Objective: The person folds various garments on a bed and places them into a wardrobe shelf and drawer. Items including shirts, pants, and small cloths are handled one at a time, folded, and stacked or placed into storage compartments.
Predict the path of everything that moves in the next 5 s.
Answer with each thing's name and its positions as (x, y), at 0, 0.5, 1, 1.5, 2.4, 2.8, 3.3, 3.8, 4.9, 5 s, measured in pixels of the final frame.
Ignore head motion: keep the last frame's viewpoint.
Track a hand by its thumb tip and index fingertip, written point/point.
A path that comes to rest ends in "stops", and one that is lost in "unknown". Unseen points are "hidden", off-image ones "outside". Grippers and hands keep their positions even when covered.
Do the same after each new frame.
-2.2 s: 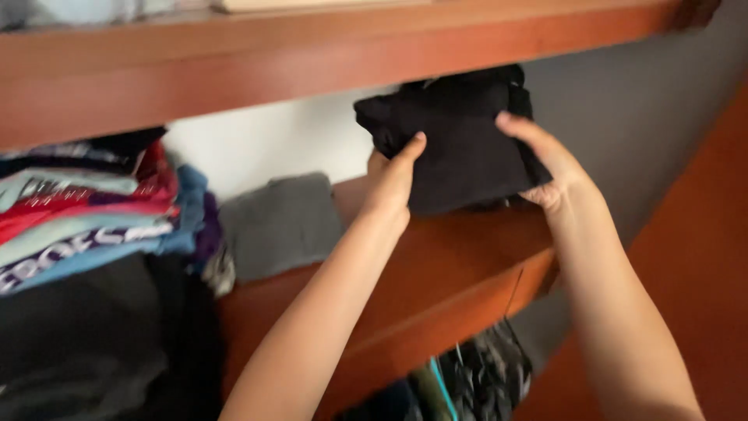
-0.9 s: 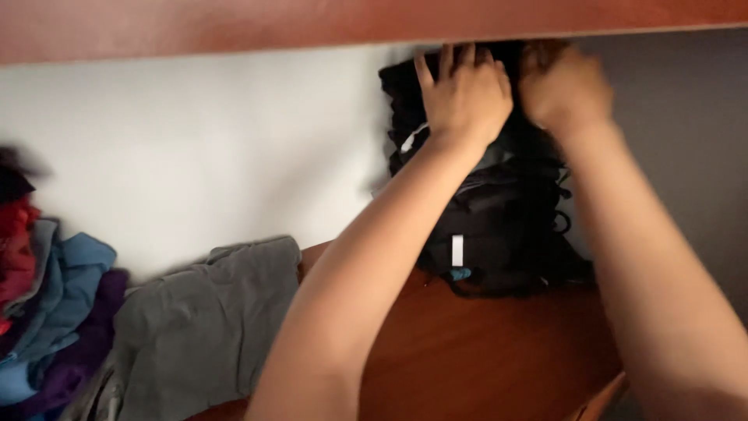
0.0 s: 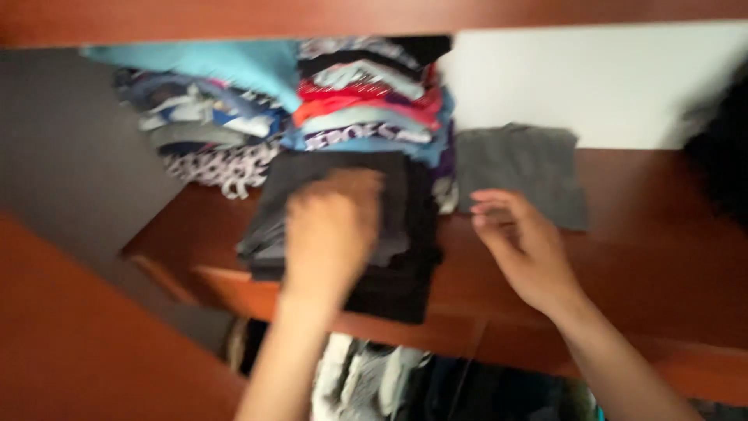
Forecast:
dark gray folded shirt: (327, 201) (336, 196) (332, 185) (328, 190) (471, 148) (514, 160) (513, 157) (520, 163) stops
black Under Armour shirt: hidden hidden hidden hidden (327, 207) (327, 207) (327, 207) (327, 207) (342, 191) (341, 186)
left hand: (367, 182)/(375, 183) (301, 160)/(280, 153) (262, 139)/(246, 139) (287, 139)/(266, 134) (401, 117)/(397, 103) (474, 133)/(461, 110) (520, 180)/(507, 159) (330, 266)/(314, 211) (283, 209)/(293, 184) (281, 192)/(292, 170)
right hand: (480, 213)/(478, 195) (374, 171)/(400, 150) (383, 141)/(397, 128) (355, 158)/(375, 154) (527, 100)/(528, 101) (569, 134)/(593, 107) (530, 179)/(530, 159) (470, 263)/(457, 230) (359, 208)/(361, 238) (367, 197)/(372, 220)

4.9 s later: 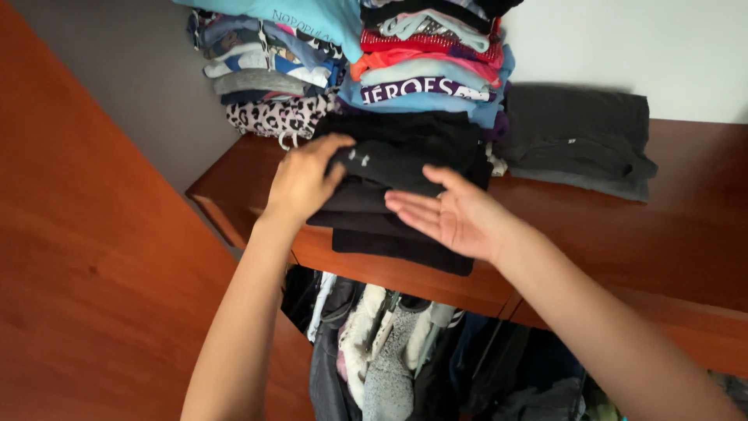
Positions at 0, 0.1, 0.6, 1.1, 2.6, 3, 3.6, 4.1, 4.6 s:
black Under Armour shirt: (400, 152) (399, 147) (392, 142) (384, 163) (596, 124) (585, 118) stops
black strappy top: hidden hidden hidden hidden (402, 152) (397, 148) (447, 110) (593, 142) (658, 194)
left hand: (344, 166)/(355, 142) (342, 150)/(354, 129) (327, 151)/(335, 136) (347, 138)/(336, 124) (527, 156)/(506, 143) (346, 152)/(319, 150) (451, 74)/(445, 74) (585, 101)/(593, 100) (688, 139)/(627, 130)
right hand: (422, 166)/(415, 199) (429, 156)/(427, 182) (442, 142)/(445, 143) (405, 150)/(424, 150) (643, 141)/(664, 87) (518, 178)/(510, 155) (510, 143)/(496, 123) outside/(659, 168) outside/(693, 174)

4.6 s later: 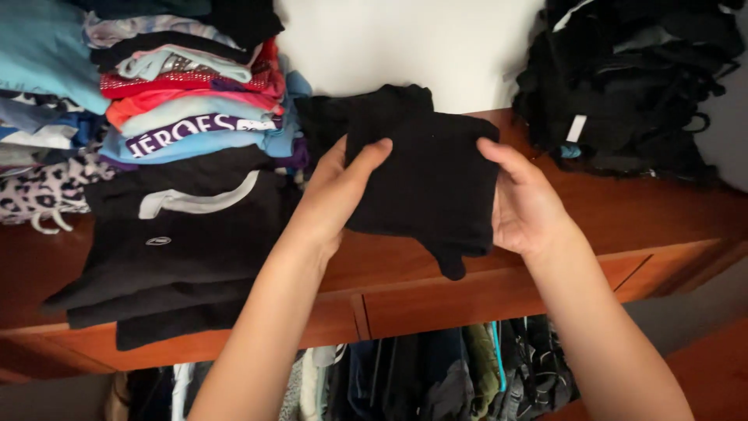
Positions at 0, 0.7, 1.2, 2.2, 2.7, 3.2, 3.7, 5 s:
black strappy top: (423, 181) (564, 54) outside outside hidden hidden hidden hidden
black shirt with white collar: (175, 228) (175, 228) (175, 228) (175, 228) (175, 228) (175, 228) (146, 229) (377, 75)
left hand: (405, 129)/(383, 129) (547, 44)/(525, 55) outside outside (599, 12)/(583, 18) (251, 298)/(258, 253) (87, 310)/(78, 273) (312, 95)/(305, 67)
right hand: (492, 136)/(448, 157) (609, 21)/(611, 31) outside outside (640, 31)/(628, 17) (410, 236)/(398, 229) (236, 264)/(240, 251) (451, 85)/(447, 45)

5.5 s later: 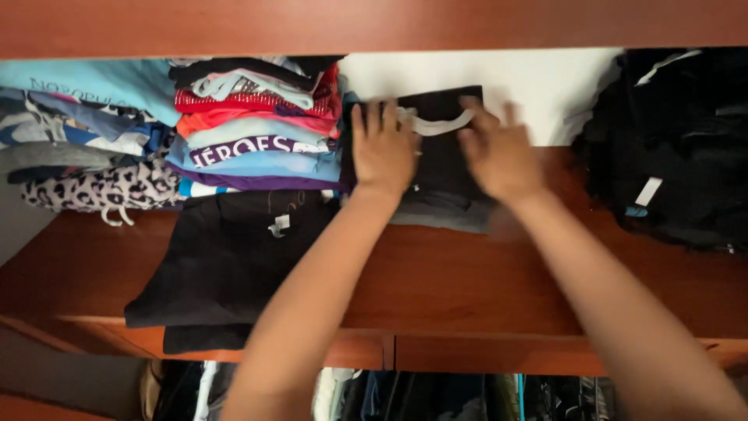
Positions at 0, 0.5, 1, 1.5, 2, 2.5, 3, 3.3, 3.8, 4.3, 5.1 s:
black shirt with white collar: (438, 146) (412, 150) (412, 150) (412, 150) (412, 150) hidden hidden hidden hidden hidden hidden
black folded shirt with white tag: (228, 257) (228, 257) (228, 257) (235, 264) (354, 300) (420, 133) (417, 136) (408, 142) (408, 142) (408, 142) hidden
black scoop-neck top with tag: (205, 339) (205, 339) (205, 339) (205, 339) (205, 339) (205, 339) (205, 339) (205, 339) (250, 311) (284, 312) (410, 117)
left hand: (402, 128)/(398, 119) (383, 214)/(373, 177) (228, 280)/(236, 257) (177, 354)/(267, 361) (285, 321)/(292, 291) (370, 122)/(350, 106) (409, 135)/(399, 122) (393, 153)/(391, 128) (244, 281)/(207, 282) (279, 262)/(254, 256) (388, 108)/(384, 104)
right hand: (461, 136)/(470, 111) (420, 224)/(424, 174) (371, 309)/(352, 301) (277, 255)/(276, 250) (422, 276)/(406, 260) (461, 113)/(481, 106) (414, 151)/(410, 137) (406, 164)/(412, 139) (297, 275)/(324, 248) (335, 247)/(354, 227) (453, 105)/(440, 98)

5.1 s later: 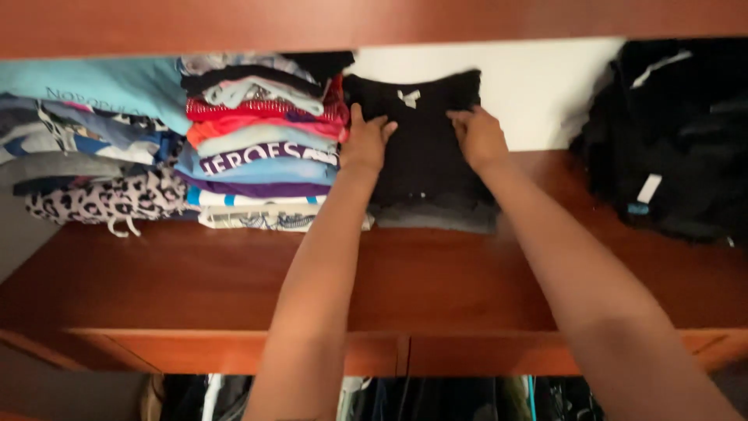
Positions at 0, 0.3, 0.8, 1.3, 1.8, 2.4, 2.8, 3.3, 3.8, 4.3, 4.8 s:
black scoop-neck top with tag: (418, 134) (420, 132) (414, 151) (421, 149) (413, 143) (411, 152) stops
left hand: (392, 125)/(387, 122) (416, 131)/(403, 107) (417, 172)/(408, 146) (408, 132)/(379, 116) (411, 245)/(427, 194) (390, 269)/(391, 218) (377, 334)/(360, 282) (360, 323)/(348, 297) outside unknown
right hand: (459, 121)/(445, 114) (426, 135)/(432, 111) (422, 184)/(427, 154) (424, 141)/(451, 118) (480, 144)/(483, 163) (482, 163)/(477, 169) (489, 292)/(509, 246) (499, 301)/(506, 263) outside unknown

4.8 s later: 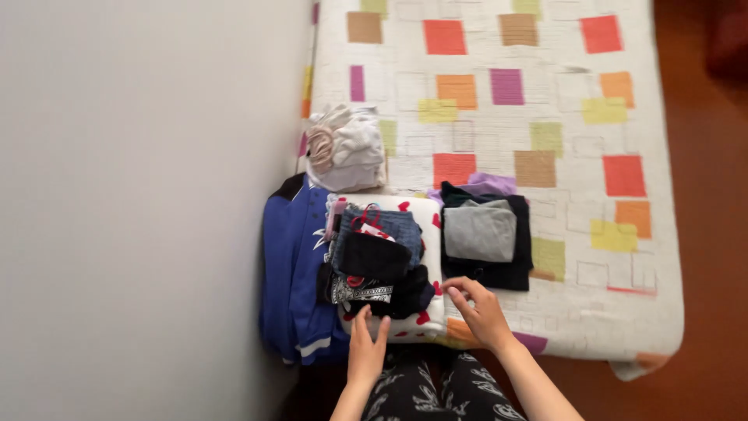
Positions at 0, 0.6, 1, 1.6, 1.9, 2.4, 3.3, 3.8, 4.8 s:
small black folded cloth: (376, 257) (365, 249) (372, 247) (615, 386) outside outside hidden hidden hidden
left hand: (384, 318)/(369, 306) (366, 247)/(348, 251) (364, 245)/(355, 246) (619, 359)/(586, 341) outside outside outside outside outside
right hand: (450, 290)/(442, 292) (373, 262)/(363, 238) (381, 259)/(378, 215) outside/(640, 389) outside outside unknown

